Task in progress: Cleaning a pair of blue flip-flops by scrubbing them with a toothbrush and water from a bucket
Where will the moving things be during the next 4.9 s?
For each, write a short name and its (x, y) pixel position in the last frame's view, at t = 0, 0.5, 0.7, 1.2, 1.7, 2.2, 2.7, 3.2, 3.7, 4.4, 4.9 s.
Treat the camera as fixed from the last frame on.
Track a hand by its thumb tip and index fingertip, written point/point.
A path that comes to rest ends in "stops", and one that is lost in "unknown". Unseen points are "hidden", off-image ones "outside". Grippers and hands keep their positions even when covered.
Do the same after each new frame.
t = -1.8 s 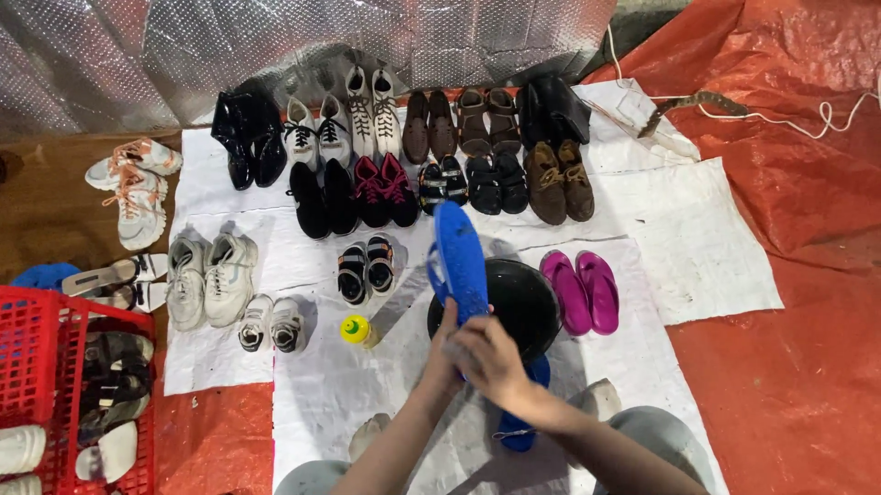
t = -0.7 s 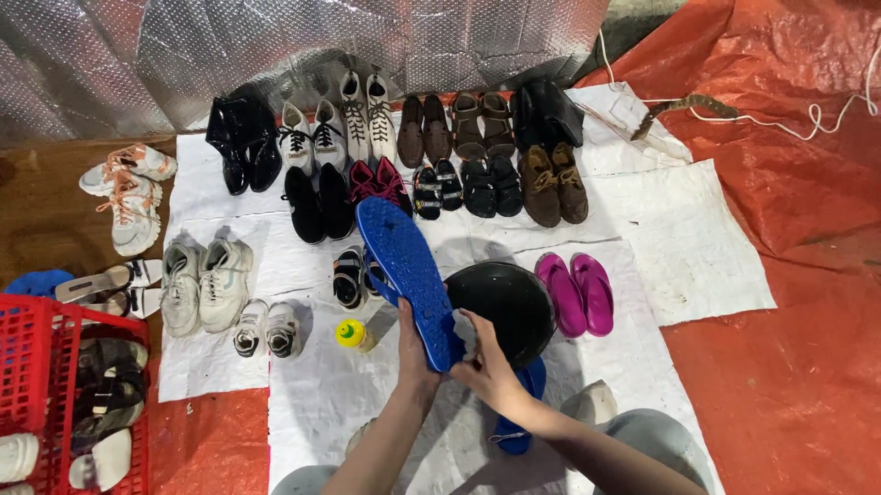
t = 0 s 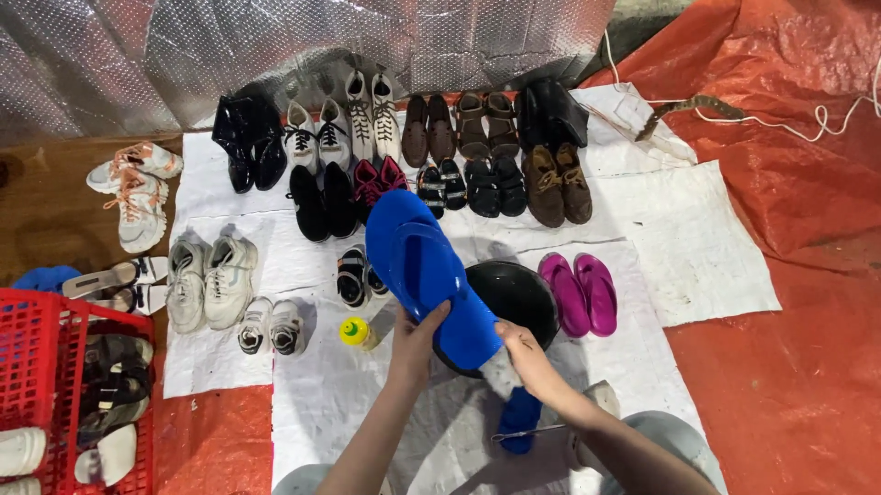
blue flip-flop: (428, 281) (467, 302) (463, 304) (443, 293) (444, 292) (442, 295) (495, 326) (503, 336) (493, 336) (490, 337) (481, 326)
grey cleaning cloth: (501, 364) (509, 305) (468, 312) (491, 344) (450, 373) (478, 364) (474, 343) (555, 278) (496, 305) (518, 289) (532, 291)
left hand: (447, 304)/(412, 284) (463, 294)/(447, 292) (454, 291)/(452, 292) (410, 296)/(441, 289) (415, 293)/(447, 305) (409, 293)/(434, 291) (477, 310)/(497, 342) (487, 339)/(492, 316) (476, 331)/(485, 313) (497, 355)/(490, 312) (464, 319)/(457, 318)
right hand: (491, 315)/(478, 333) (510, 319)/(516, 284) (474, 328)/(466, 301) (500, 345)/(493, 327) (466, 383)/(450, 378) (496, 374)/(483, 359) (468, 334)/(471, 319) (558, 273)/(562, 256) (506, 310)/(503, 295) (524, 293)/(526, 277) (532, 287)/(530, 279)

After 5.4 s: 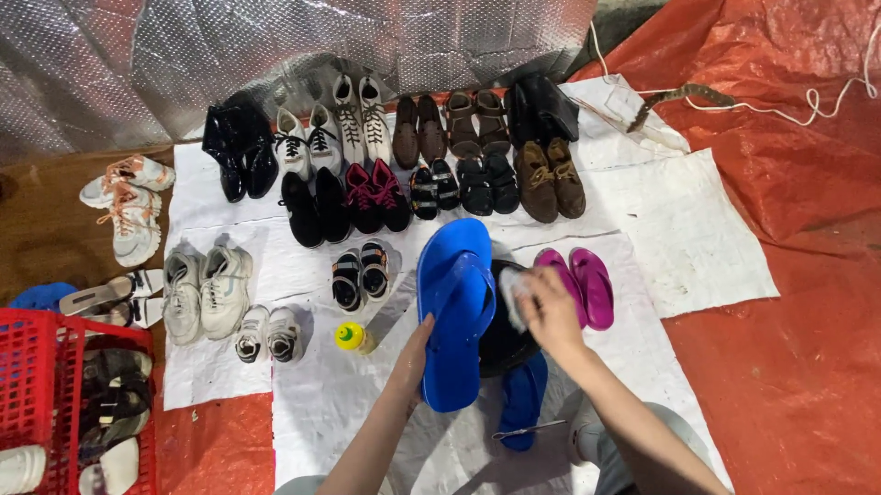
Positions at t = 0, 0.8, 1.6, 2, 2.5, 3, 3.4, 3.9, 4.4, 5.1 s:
blue flip-flop: (453, 315) (470, 337) (449, 328) (467, 339) (482, 346) (453, 333) (465, 334) (435, 308) (407, 298) (386, 292)
grey cleaning cloth: (515, 296) (517, 308) (485, 345) (481, 307) (534, 281) (465, 342) (515, 298) (440, 380) (453, 397) (497, 482)
left hand: (426, 312)/(443, 313) (468, 354)/(471, 318) (451, 319)/(440, 294) (470, 334)/(457, 296) (451, 316)/(480, 319) (417, 308)/(446, 296) (436, 290)/(474, 303) (392, 298)/(449, 285) (374, 289)/(401, 285) (331, 288)/(374, 264)
right hand: (520, 294)/(516, 278) (502, 321)/(498, 290) (487, 346)/(475, 331) (485, 321)/(480, 308) (539, 279)/(547, 251) (474, 350)/(459, 341) (523, 306)/(515, 290) (447, 389)/(436, 381) (461, 391)/(442, 387) (525, 436)/(521, 432)

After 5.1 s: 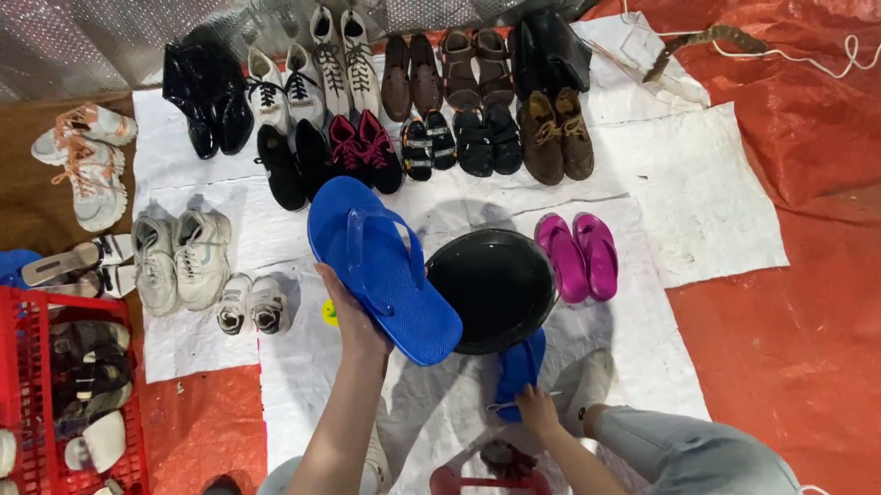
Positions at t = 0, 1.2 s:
blue flip-flop: (381, 271) (354, 279)
toothbrush: (520, 401) (502, 299)
left hand: (317, 269)/(366, 237) (278, 279)/(325, 242)
right hand: (522, 402)/(518, 398) (508, 304)/(505, 299)

